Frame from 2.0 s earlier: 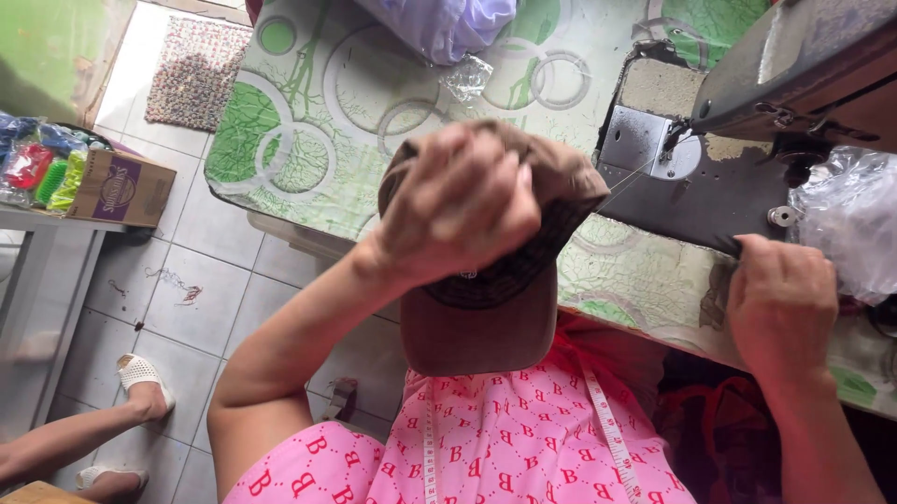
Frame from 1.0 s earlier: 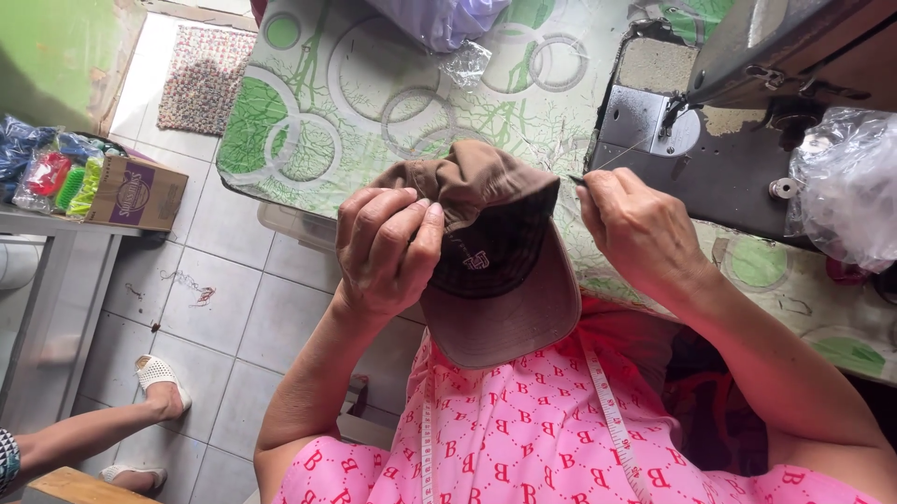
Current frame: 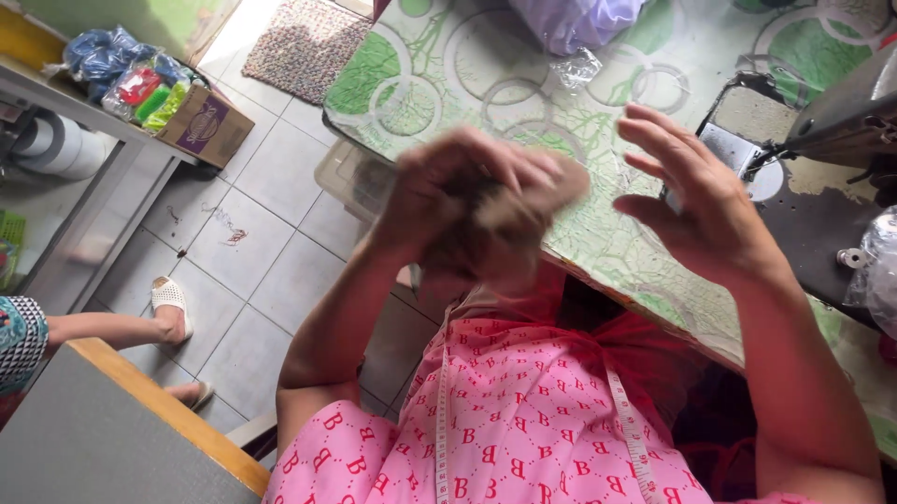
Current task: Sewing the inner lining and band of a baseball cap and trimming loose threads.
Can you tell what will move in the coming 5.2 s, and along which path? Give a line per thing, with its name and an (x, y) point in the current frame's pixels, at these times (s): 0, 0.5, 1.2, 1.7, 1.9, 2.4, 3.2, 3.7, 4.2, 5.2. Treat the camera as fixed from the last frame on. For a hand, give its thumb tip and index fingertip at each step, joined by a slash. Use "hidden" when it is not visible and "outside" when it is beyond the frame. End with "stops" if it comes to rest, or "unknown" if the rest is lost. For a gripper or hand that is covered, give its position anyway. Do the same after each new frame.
brown baseball cap: (498, 224) (527, 335) (536, 399) (545, 412) (549, 405) (560, 399) (570, 411) (576, 315) (571, 324) (548, 260)
purple and black thread snips: (701, 225) (711, 245) stops
left hand: (497, 182)/(517, 183) (478, 300)/(512, 297) (479, 394)/(460, 379) (517, 410)/(512, 408) (516, 386)/(479, 376) (524, 373)/(494, 385) (572, 386)/(560, 409) (579, 316)/(594, 291) (561, 290)/(571, 253) (485, 230)/(511, 237)
right hand: (615, 205)/(619, 127) (580, 330)/(566, 278) (609, 389)/(611, 377) (615, 412)/(629, 412) (628, 402)/(634, 405) (643, 362)/(645, 384) (589, 305)/(566, 297) (625, 366)/(633, 288) (644, 365)/(676, 348) (609, 289)/(617, 281)

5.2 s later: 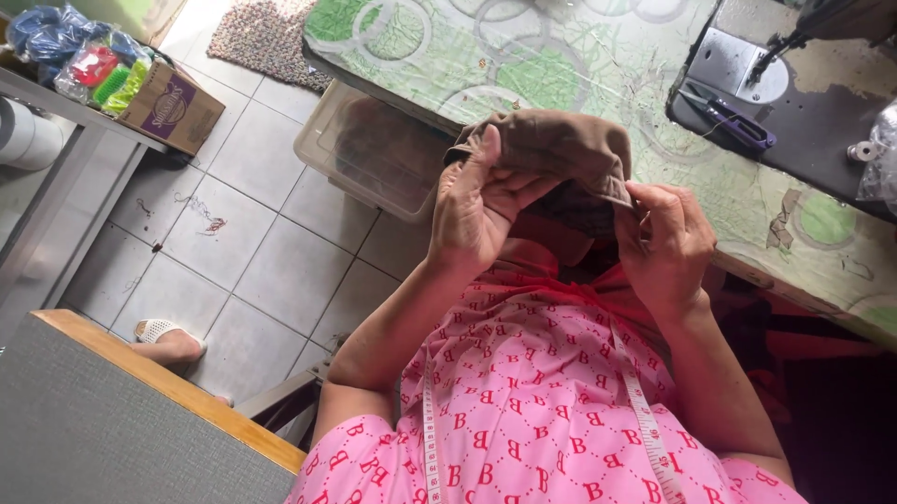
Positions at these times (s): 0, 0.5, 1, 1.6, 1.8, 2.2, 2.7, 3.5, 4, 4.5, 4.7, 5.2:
brown baseball cap: (558, 165) (566, 173) (589, 147) (576, 153) (587, 123) (672, 14) (584, 70) (599, 261) (552, 267) (519, 286) (547, 297) (537, 279)
left hand: (491, 134)/(519, 139) (525, 166)/(564, 156) (558, 194)/(573, 166) (538, 186)/(511, 144) (510, 115)/(510, 137) outside (528, 111)/(516, 83) (616, 409)/(575, 379) (536, 269)/(563, 239) (507, 261)/(460, 251) (531, 304)/(499, 279) (493, 242)/(504, 238)
right hand: (621, 195)/(630, 183) (608, 238)/(613, 230) (731, 146)/(698, 157) (715, 158)/(707, 136) (708, 122)/(717, 91) (739, 138)/(759, 60) (645, 170)/(651, 145) (529, 290)/(513, 298) (721, 256)/(725, 250) (775, 329)/(777, 298) (641, 303)/(629, 255) (595, 261)/(582, 251)

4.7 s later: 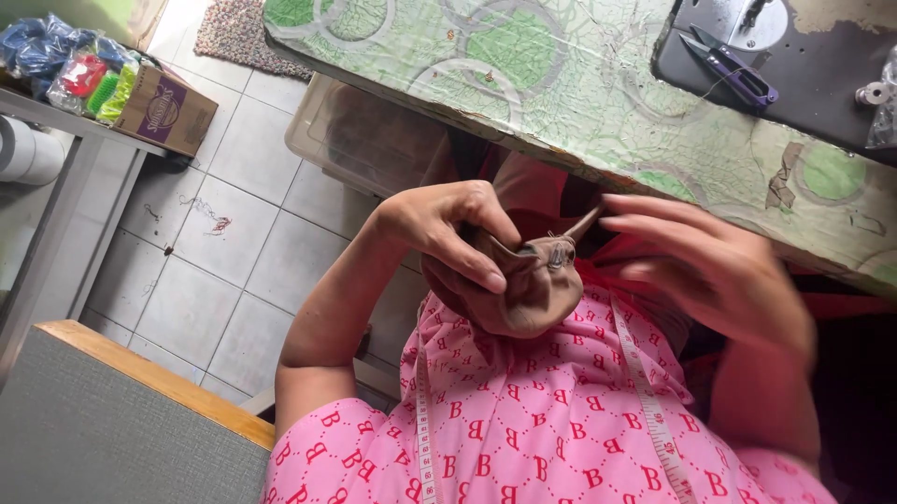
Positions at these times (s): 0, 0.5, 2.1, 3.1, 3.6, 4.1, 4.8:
brown baseball cap: (521, 280) (524, 259) (520, 268) (401, 137) (429, 51) (478, 106) (487, 129)
purple and black thread snips: (732, 70) (732, 70) (732, 70) (610, 109) (553, 127) (591, 89) (583, 138)
left hand: (504, 289)/(473, 264) (477, 223)/(488, 219) (525, 244)/(533, 251) (333, 106)/(321, 42) (465, 77)/outside (508, 101)/(508, 96) (512, 150)/(482, 75)
right hand: (626, 278)/(610, 228) (583, 236)/(570, 226) unknown

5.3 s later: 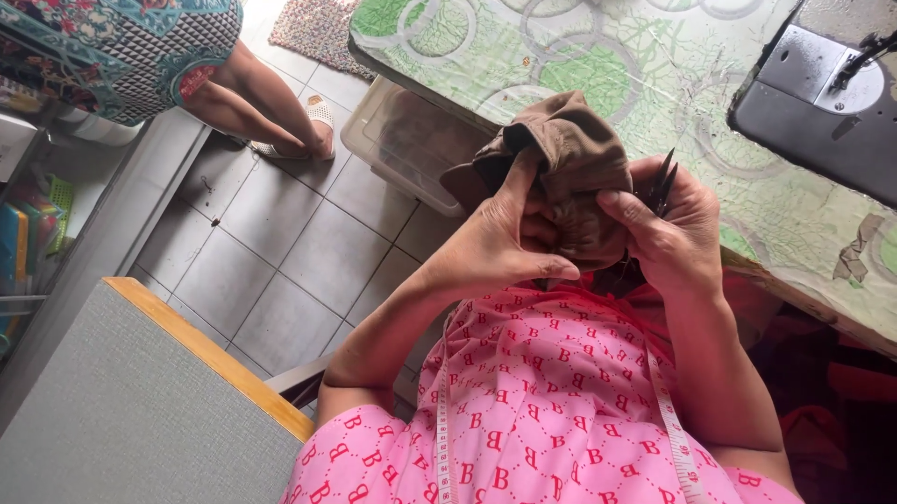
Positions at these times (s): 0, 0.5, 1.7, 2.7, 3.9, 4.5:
brown baseball cap: (563, 182) (578, 203) (597, 216) (622, 243) (613, 256) (608, 254)
purple and black thread snips: (659, 193) (681, 210) (685, 306) (710, 307) (698, 284) (694, 296)
left hand: (580, 268)/(566, 149) (591, 262)/(586, 235) (574, 218)/(575, 216) (603, 246)/(600, 225) (582, 216)/(588, 221) (591, 242)/(589, 216)
right hand: (606, 193)/(619, 185) (617, 209)/(629, 197) (656, 280)/(652, 271) (663, 280)/(686, 260) (658, 272)/(667, 268) (654, 276)/(663, 278)

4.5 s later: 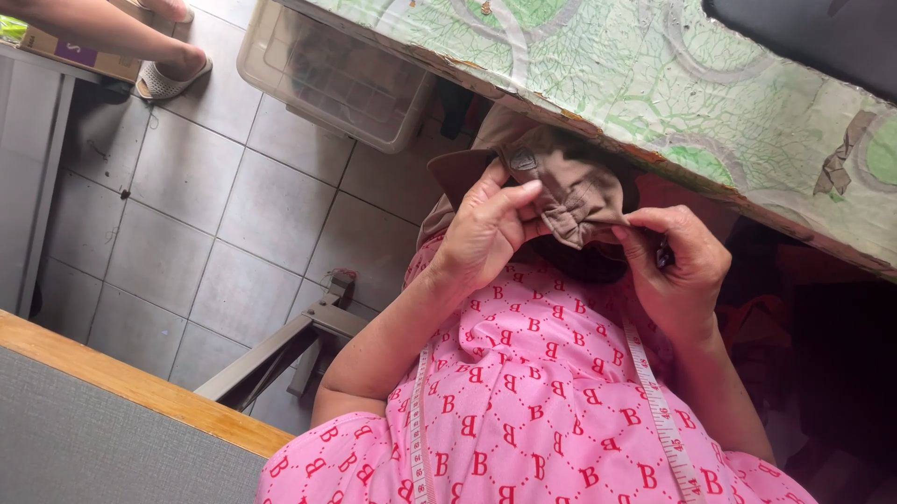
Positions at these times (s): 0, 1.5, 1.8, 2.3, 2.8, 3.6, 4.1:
brown baseball cap: (563, 203) (535, 205) (539, 199) (534, 195) (538, 190) (527, 207) (523, 207)
purple and black thread snips: (663, 255) (614, 227) (644, 228) (645, 203) (596, 212) (575, 222) (557, 199)
left hand: (542, 192)/(537, 158) (571, 251)/(579, 251) (572, 250)/(577, 244) (563, 232)/(530, 246) (551, 212)/(542, 217) (519, 178)/(512, 179) (518, 184)/(514, 184)
right hand: (616, 223)/(626, 224) (577, 215)/(578, 213) (593, 208)/(596, 199) (594, 208)/(595, 216) (573, 200)/(572, 199) (546, 233)/(557, 213) (540, 212)/(553, 204)

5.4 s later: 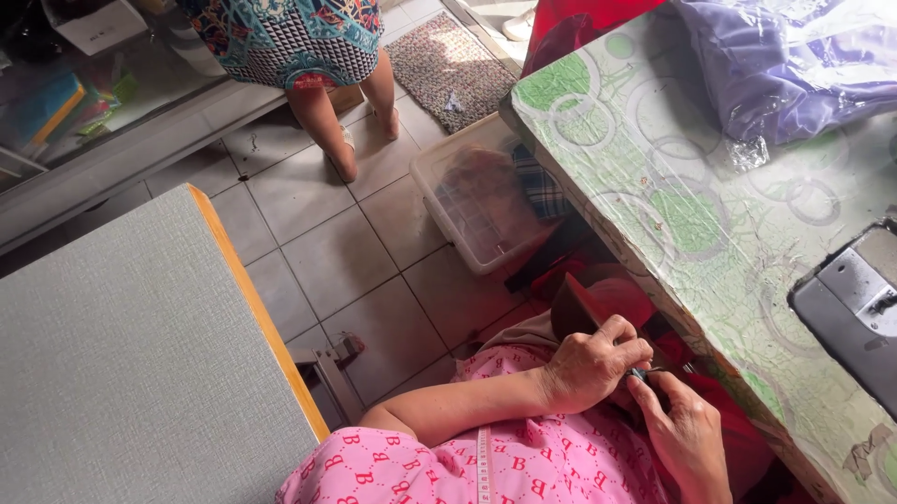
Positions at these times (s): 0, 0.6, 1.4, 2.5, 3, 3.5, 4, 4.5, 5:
brown baseball cap: (603, 329) (623, 357) (635, 347) (662, 384) (666, 397) (666, 389) (638, 327) (617, 330) (605, 332)
purple and black thread snips: (650, 382) (649, 400) (671, 393) (744, 418) (761, 431) (766, 437) (609, 400) (651, 385) (649, 361)
left hand: (638, 352)/(643, 358) (636, 334)/(625, 330) (622, 322)/(651, 317) (641, 359)/(636, 354) (650, 359)/(621, 367) (639, 354)/(640, 352) (615, 281)/(608, 284) (615, 328)/(622, 307) (604, 308)/(602, 301)
right hand: (633, 382)/(634, 384) (608, 393)/(658, 377) (633, 369)/(653, 358) (702, 401)/(703, 386) (724, 420)/(711, 413) (714, 423)/(713, 411) (598, 389)/(613, 346) (624, 370)/(633, 344) (623, 349)/(640, 315)

